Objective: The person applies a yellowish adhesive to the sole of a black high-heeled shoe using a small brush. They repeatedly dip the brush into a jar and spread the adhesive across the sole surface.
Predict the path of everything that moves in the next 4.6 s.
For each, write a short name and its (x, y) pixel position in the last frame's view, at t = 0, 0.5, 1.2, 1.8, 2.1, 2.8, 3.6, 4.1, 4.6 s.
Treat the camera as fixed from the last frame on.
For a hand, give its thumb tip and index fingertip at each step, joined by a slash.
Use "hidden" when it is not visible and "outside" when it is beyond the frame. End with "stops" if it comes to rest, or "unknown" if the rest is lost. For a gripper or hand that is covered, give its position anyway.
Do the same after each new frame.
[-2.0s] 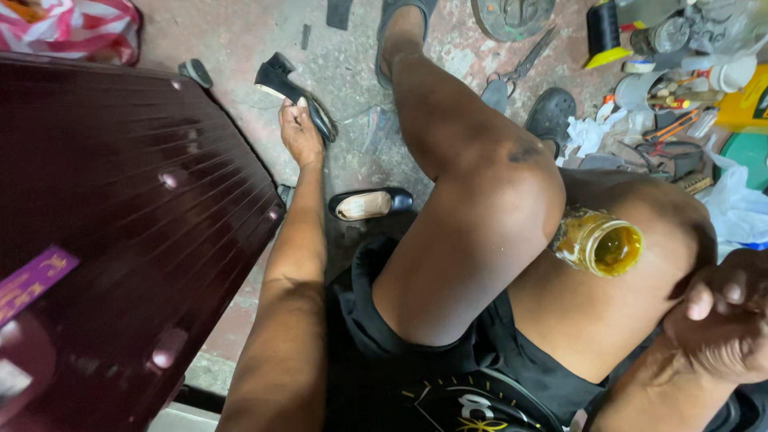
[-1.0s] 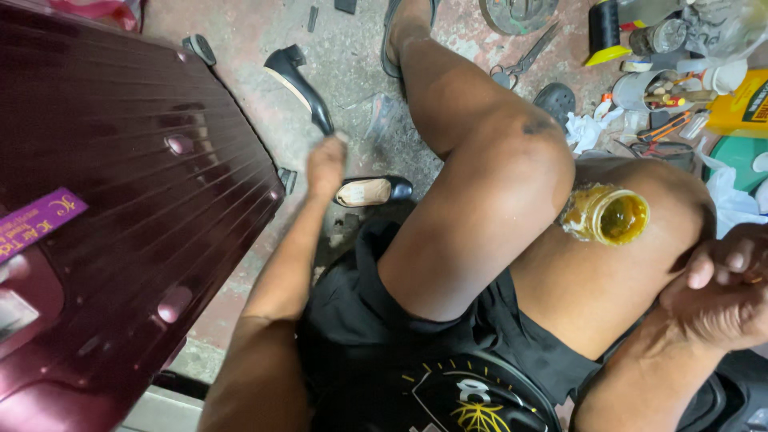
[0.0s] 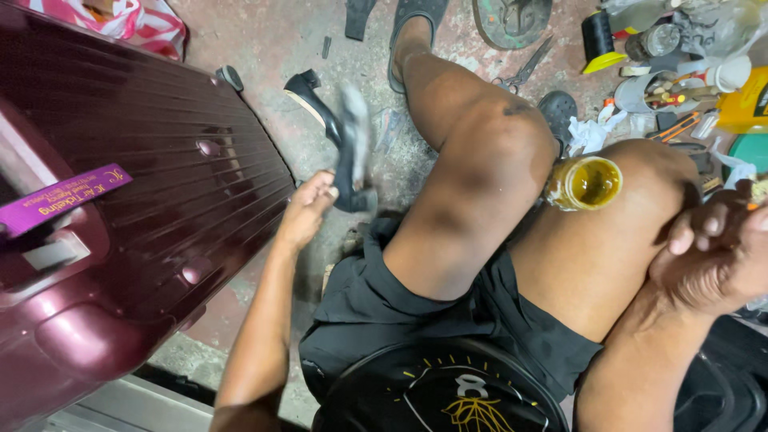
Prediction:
black high-heeled shoe: (353, 150) (383, 130) (470, 172) (433, 175) (456, 171) (533, 197) (556, 217) (556, 222) (552, 222)
small orange glue brush: (757, 197) (755, 185) outside (665, 195) (681, 200) outside (765, 247) outside (749, 207)
left hand: (347, 183)/(353, 172) (311, 160)/(333, 159) (408, 190)/(415, 193) (392, 186)/(418, 160) (389, 192)/(412, 185) (472, 226)/(471, 220) (491, 251)/(482, 238) (494, 259)/(483, 246) (490, 259)/(477, 246)
right hand: outside/(742, 204) outside/(735, 216) outside/(746, 208) (680, 233)/(687, 228) (723, 218)/(716, 196) outside outside outside outside

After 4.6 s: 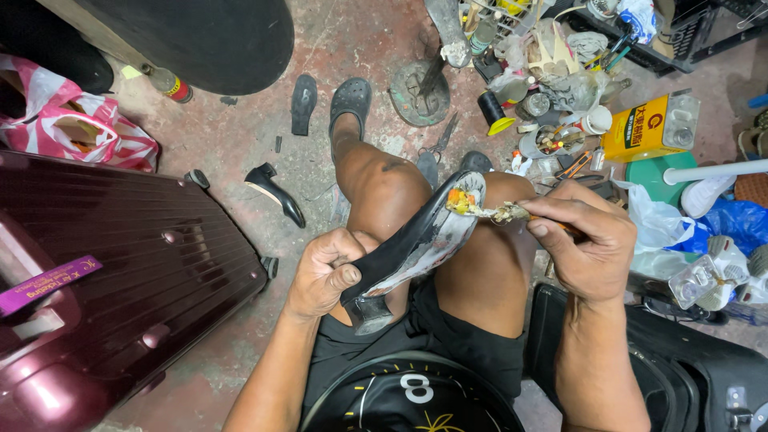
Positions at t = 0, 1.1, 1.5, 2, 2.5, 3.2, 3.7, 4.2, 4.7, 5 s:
black high-heeled shoe: (414, 246) (412, 242) (413, 241) (410, 240) (398, 221) (382, 223) (368, 211) (384, 196) (399, 199) (403, 207)
small orange glue brush: (509, 212) (485, 224) (477, 234) (462, 243) (445, 256) (550, 189) (462, 214) (567, 256) (492, 229) (451, 229)
left hand: (353, 274)/(356, 270) (350, 269)/(355, 265) (348, 269)/(356, 265) (345, 268)/(352, 265) (332, 245)/(346, 250) (314, 245)/(334, 246) (302, 225)/(324, 235) (323, 214)/(341, 223) (334, 212)/(353, 221) (336, 221)/(355, 227)
right hand: (528, 220)/(530, 202) (508, 231)/(508, 212) (502, 239)/(499, 220) (494, 248)/(483, 228) (478, 254)/(464, 245) (568, 214)/(568, 196) (466, 234)/(494, 220) (604, 260)/(583, 244) (519, 239)/(516, 226) (485, 238)/(477, 222)

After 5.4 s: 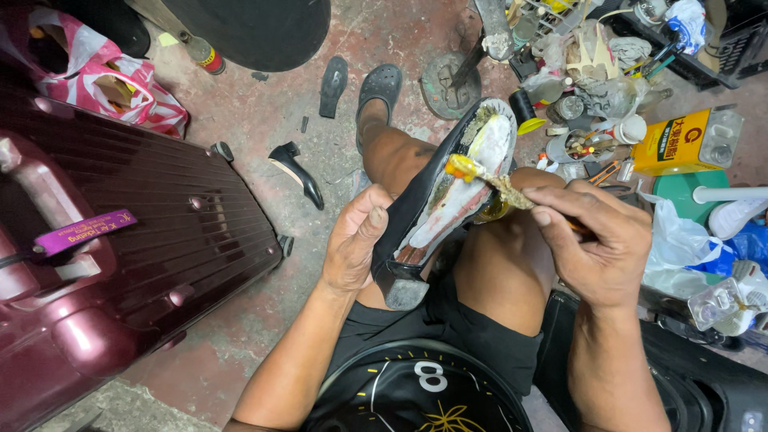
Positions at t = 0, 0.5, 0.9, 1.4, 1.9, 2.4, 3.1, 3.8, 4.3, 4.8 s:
black high-heeled shoe: (444, 200) (444, 206) (443, 209) (439, 201) (429, 181) (421, 180) (394, 186) (400, 174) (418, 170) (424, 173)
small orange glue brush: (510, 192) (531, 182) (510, 198) (482, 223) (456, 230) (454, 229) (552, 225) (612, 248) (474, 241) (448, 240)
left hand: (377, 211)/(391, 218) (379, 218)/(391, 226) (379, 221)/(391, 231) (373, 211)/(389, 222) (360, 190)/(384, 200) (357, 190)/(379, 198) (330, 196)/(355, 209) (337, 181)/(362, 192) (355, 182)/(376, 192) (359, 185)/(379, 200)
right hand: (539, 206)/(540, 188) (551, 200)/(563, 182) (536, 211)/(547, 192) (516, 233)/(513, 212) (493, 244)/(481, 224) (491, 239)/(483, 222) (584, 244)/(585, 232) (639, 260)/(607, 255) (505, 251)/(497, 232) (479, 249)/(469, 232)

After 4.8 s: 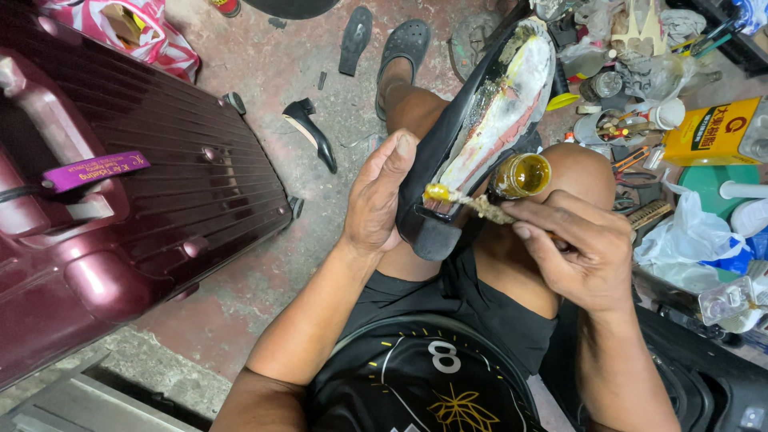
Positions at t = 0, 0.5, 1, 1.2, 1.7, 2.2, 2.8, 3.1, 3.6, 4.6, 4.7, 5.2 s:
black high-heeled shoe: (475, 134) (478, 136) (474, 138) (474, 138) (470, 137) (471, 138) (470, 138) (471, 139) (476, 154) (462, 164) (462, 161) (482, 156)
small orange glue brush: (490, 211) (535, 189) (497, 214) (527, 176) (491, 214) (471, 223) (480, 216) (473, 224) (531, 241) (530, 280) (608, 283) (459, 267)
left hand: (402, 142)/(419, 161) (400, 144)/(420, 163) (397, 145)/(417, 160) (399, 146)/(417, 163) (391, 141)/(409, 161) (389, 145)/(408, 165) (386, 143)/(407, 165) (388, 145)/(409, 167) (379, 168)/(394, 185) (367, 175)/(385, 187) (369, 183)/(385, 195) (405, 187)/(413, 193)
right hand: (523, 224)/(515, 204) (558, 203)/(569, 183) (535, 225)/(533, 201) (557, 195)/(566, 176) (530, 226)/(519, 207) (517, 244)/(498, 224) (524, 240)/(509, 217) (518, 242)/(505, 222) (567, 252)/(562, 237) (562, 296)/(572, 283) (613, 305)/(595, 278) (477, 280)/(477, 268)

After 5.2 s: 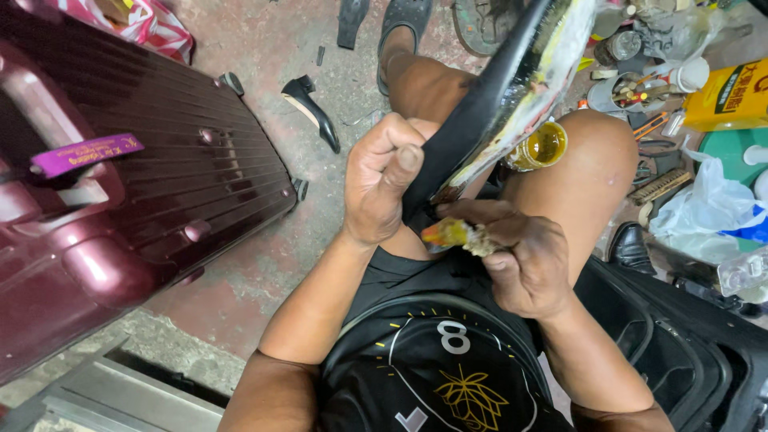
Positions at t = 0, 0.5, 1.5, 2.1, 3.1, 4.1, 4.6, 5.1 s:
black high-heeled shoe: (494, 118) (468, 113) (461, 121) (454, 98) (429, 219) (428, 152) (435, 144) (458, 153)
small orange glue brush: (470, 240) (581, 213) (494, 212) (633, 165) (603, 219) (564, 137) (611, 207) (599, 207)
left hand: (410, 155)/(420, 163) (372, 127)/(394, 147) (378, 123)/(398, 145) (372, 119)/(402, 132) (392, 146)/(451, 182) (380, 133)/(415, 119) (387, 121)/(435, 110) (411, 136)/(443, 123)
right hand: (491, 253)/(490, 240) (579, 241)/(573, 230) (545, 244)/(521, 215) (624, 214)/(591, 205) (540, 250)/(540, 207) (583, 147)/(595, 152) (652, 217)/(632, 199) (632, 229)/(639, 208)

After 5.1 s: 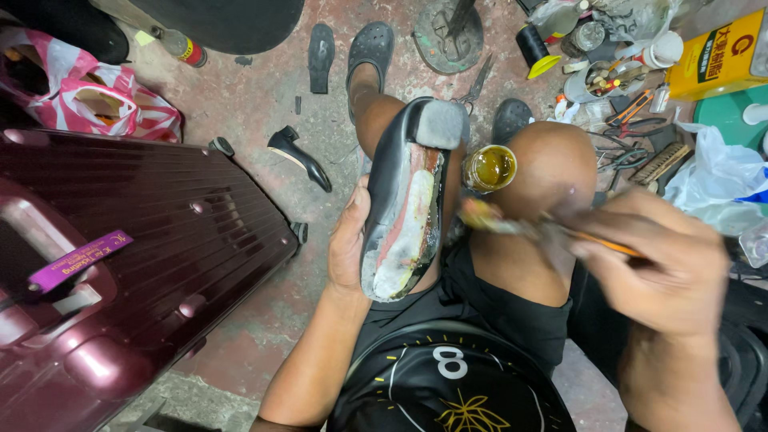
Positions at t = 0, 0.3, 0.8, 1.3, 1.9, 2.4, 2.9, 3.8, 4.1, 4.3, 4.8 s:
black high-heeled shoe: (408, 199) (416, 208) (419, 209) (419, 215) (418, 213) (410, 211) (408, 212) (403, 215) (403, 217) (395, 217) (388, 218)
small orange glue brush: (546, 232) (488, 192) (488, 199) (481, 203) (480, 201) (485, 209) (474, 203) (472, 206) (471, 208) (479, 223) (475, 222)
left hand: (359, 193)/(390, 173) (367, 202)/(400, 192) (366, 214)/(399, 196) (371, 220)/(397, 203) (366, 221)/(396, 206) (355, 217)/(389, 198) (356, 219)/(386, 203) (353, 224)/(380, 212) (351, 226)/(380, 214) (344, 213)/(373, 207) (337, 215)/(371, 196)
right hand: (581, 249)/(583, 228) (526, 214)/(521, 187) (527, 217)/(525, 192) (518, 220)/(513, 193) (518, 220)/(515, 192) (531, 229)/(524, 203) (518, 225)/(511, 197) (504, 225)/(499, 196) (503, 225)/(493, 196) (528, 238)/(510, 211) (513, 244)/(504, 219)

